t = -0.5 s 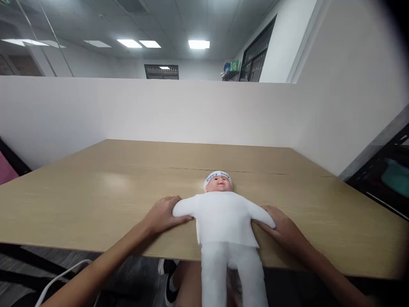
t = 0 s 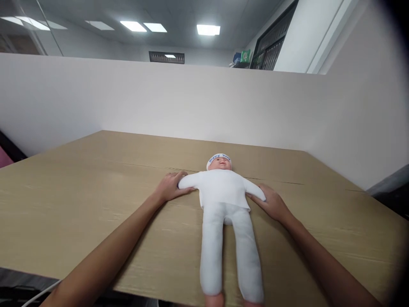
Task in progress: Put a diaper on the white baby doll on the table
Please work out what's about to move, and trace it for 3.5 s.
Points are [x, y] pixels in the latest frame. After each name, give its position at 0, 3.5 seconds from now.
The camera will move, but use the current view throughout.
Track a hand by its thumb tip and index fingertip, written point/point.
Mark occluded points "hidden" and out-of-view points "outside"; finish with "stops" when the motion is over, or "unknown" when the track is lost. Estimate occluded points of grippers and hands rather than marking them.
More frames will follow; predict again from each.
white baby doll: [224, 198] [227, 178]
left hand: [194, 190]/[188, 177] outside
right hand: [250, 193]/[251, 190] [221, 290]/[216, 250]

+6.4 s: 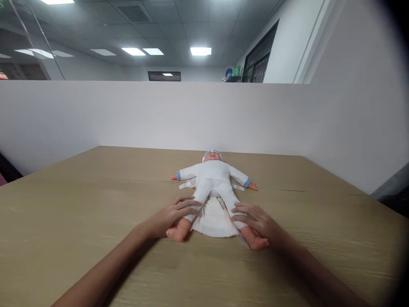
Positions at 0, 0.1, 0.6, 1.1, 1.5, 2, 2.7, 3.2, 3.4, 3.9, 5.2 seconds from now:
white disposable diaper: [214, 218] [214, 218] [214, 218] [214, 214] [214, 186] [213, 190] [219, 207] [219, 208] [217, 209] [215, 207] [213, 211]
left hand: [182, 232]/[199, 215] [179, 230]/[200, 216] [188, 219]/[205, 213] [200, 221]/[204, 216] [208, 173]/[206, 174] [207, 173]/[208, 179] [229, 185]/[227, 184] [237, 199]/[231, 189] [235, 199]/[230, 188] [231, 200]/[227, 180] unknown
right hand: [245, 222]/[231, 221] [244, 222]/[231, 221] [249, 221]/[235, 220] [231, 227]/[222, 213] [229, 175]/[227, 178] [224, 178]/[222, 180] [245, 204]/[250, 206] [249, 198]/[256, 208] [237, 186]/[242, 193] [229, 202]/[223, 188] [200, 188]/[206, 193]

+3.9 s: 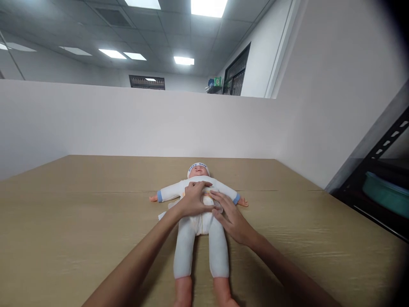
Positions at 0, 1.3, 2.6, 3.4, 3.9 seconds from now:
right hand: [214, 209]/[209, 195] [187, 197]/[193, 201] [209, 233]/[212, 238] [208, 237]/[212, 228] [212, 229]/[215, 229]

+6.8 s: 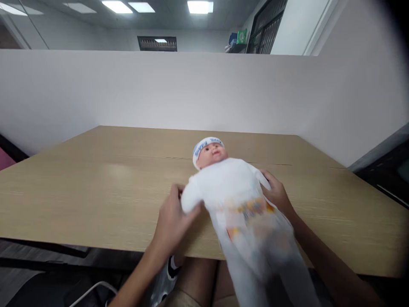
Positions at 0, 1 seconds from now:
white baby doll: [235, 196] outside
right hand: [254, 180]/[251, 174] outside

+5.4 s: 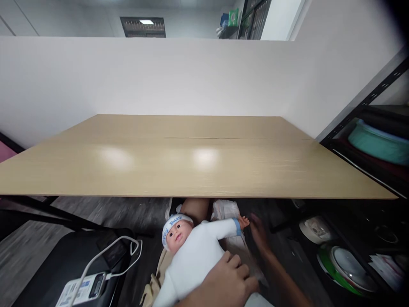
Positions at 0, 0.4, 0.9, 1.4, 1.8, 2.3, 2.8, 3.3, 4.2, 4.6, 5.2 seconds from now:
white baby doll: [198, 264] [201, 268] [201, 279] [241, 258] [232, 210] [222, 194] [213, 166] [208, 151] [205, 135] stops
left hand: [253, 297]/[251, 287] outside/[262, 302] outside [191, 235]/[187, 211] [202, 194]/[200, 179] [191, 185]/[186, 176] [186, 163]/[178, 161] [184, 148]/[178, 144] [180, 135]/[177, 130] stops
right hand: [250, 211]/[248, 210] [231, 237]/[224, 223] [221, 248]/[212, 236] [261, 215]/[257, 202] [258, 192]/[260, 185] [249, 184]/[252, 180] [236, 162]/[239, 159] [230, 149]/[231, 145] [229, 137]/[231, 133] stops

